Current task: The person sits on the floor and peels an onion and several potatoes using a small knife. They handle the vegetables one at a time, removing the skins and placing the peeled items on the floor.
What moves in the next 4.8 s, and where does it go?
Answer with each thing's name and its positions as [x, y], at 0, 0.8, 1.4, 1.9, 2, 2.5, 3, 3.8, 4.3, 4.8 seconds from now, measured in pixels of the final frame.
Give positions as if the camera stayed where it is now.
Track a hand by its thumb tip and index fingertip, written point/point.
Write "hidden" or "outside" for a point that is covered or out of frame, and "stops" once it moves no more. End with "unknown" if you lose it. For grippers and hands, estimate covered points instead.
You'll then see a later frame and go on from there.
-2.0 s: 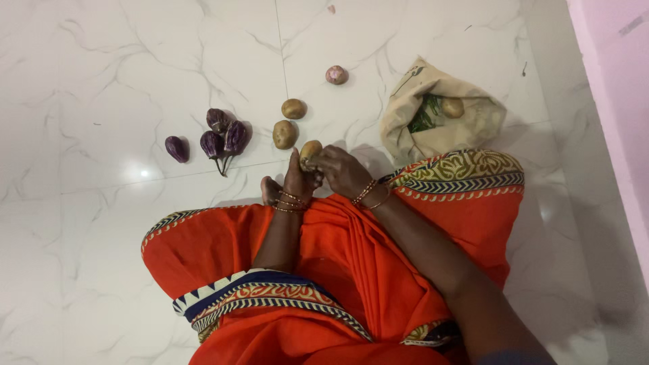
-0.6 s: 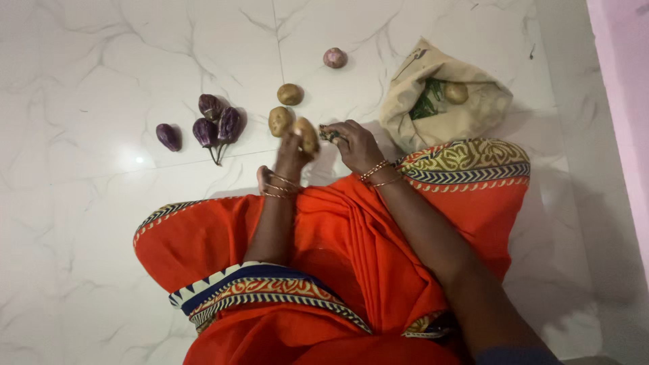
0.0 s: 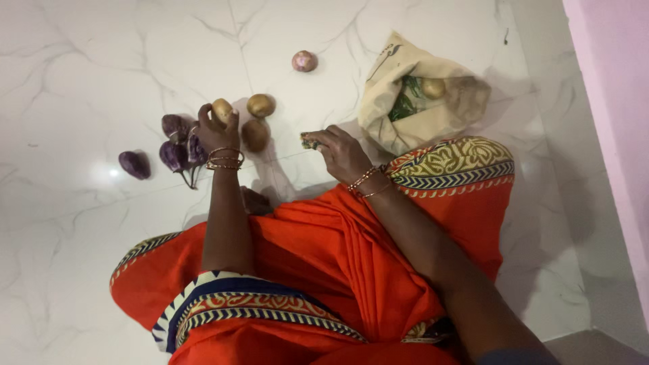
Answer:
oval brown potato: [222, 111] [245, 131] stops
small brown potato: [434, 88] [434, 88] [434, 88] hidden hidden hidden hidden hidden [373, 147] [370, 151]
beige cloth bag: [420, 96] [415, 92] [416, 69] [406, 84] [408, 82] [411, 87] [397, 95] [386, 112] [386, 115] [388, 119]
left hand: [236, 113]/[209, 109] [389, 125]/[392, 102] [359, 97]/[374, 66] [360, 111]/[373, 79] [364, 112]/[376, 79] [374, 123]/[382, 90] [386, 143]/[392, 130] [393, 166]/[394, 148] [383, 149]/[372, 131] [378, 154]/[372, 146]
right hand: [322, 149]/[307, 137] [436, 105]/[433, 105] [445, 89]/[446, 62] [397, 122]/[404, 112] [413, 137]/[415, 134] [408, 144]/[418, 138] [414, 156]/[416, 146] [414, 132]/[393, 117] [404, 110]/[389, 94] [407, 116]/[394, 103]

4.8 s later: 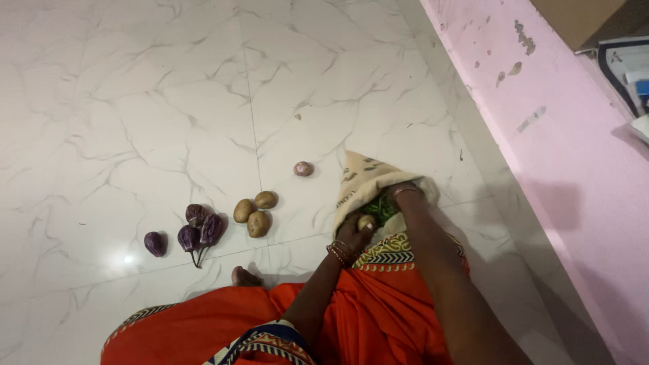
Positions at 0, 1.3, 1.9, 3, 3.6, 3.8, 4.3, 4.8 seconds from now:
small brown potato: [366, 223] [350, 224] [339, 227] [291, 258] [294, 255] stops
beige cloth bag: [379, 195] [384, 196] [386, 196] [388, 204] stops
round golden potato: hidden [387, 221] [373, 227] stops
left hand: [370, 224]/[366, 218] [356, 215]/[351, 213] [347, 215]/[350, 214] [290, 234]/[303, 226] [295, 235]/[309, 224] [295, 234]/[308, 222] [325, 233]/[307, 216] [323, 243]/[306, 220]
right hand: [396, 193]/[386, 182] [402, 217]/[392, 206] [393, 218]/[384, 204] [305, 249]/[301, 241] [311, 238]/[303, 232] [312, 242]/[304, 232] [317, 234]/[308, 228] [323, 229]/[313, 223]

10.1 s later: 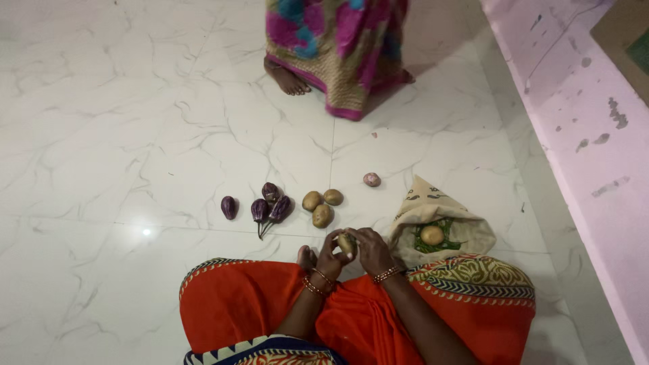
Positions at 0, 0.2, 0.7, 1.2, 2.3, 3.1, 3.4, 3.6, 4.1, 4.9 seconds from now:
right hand: [362, 241]/[350, 230] [356, 247]/[342, 235] [361, 239]/[348, 228] [358, 244]/[344, 232] [353, 245]/[339, 235] [359, 242]/[344, 232] [362, 239]/[350, 228] [353, 247]/[339, 236] [356, 241]/[343, 231] [350, 244]/[340, 233]

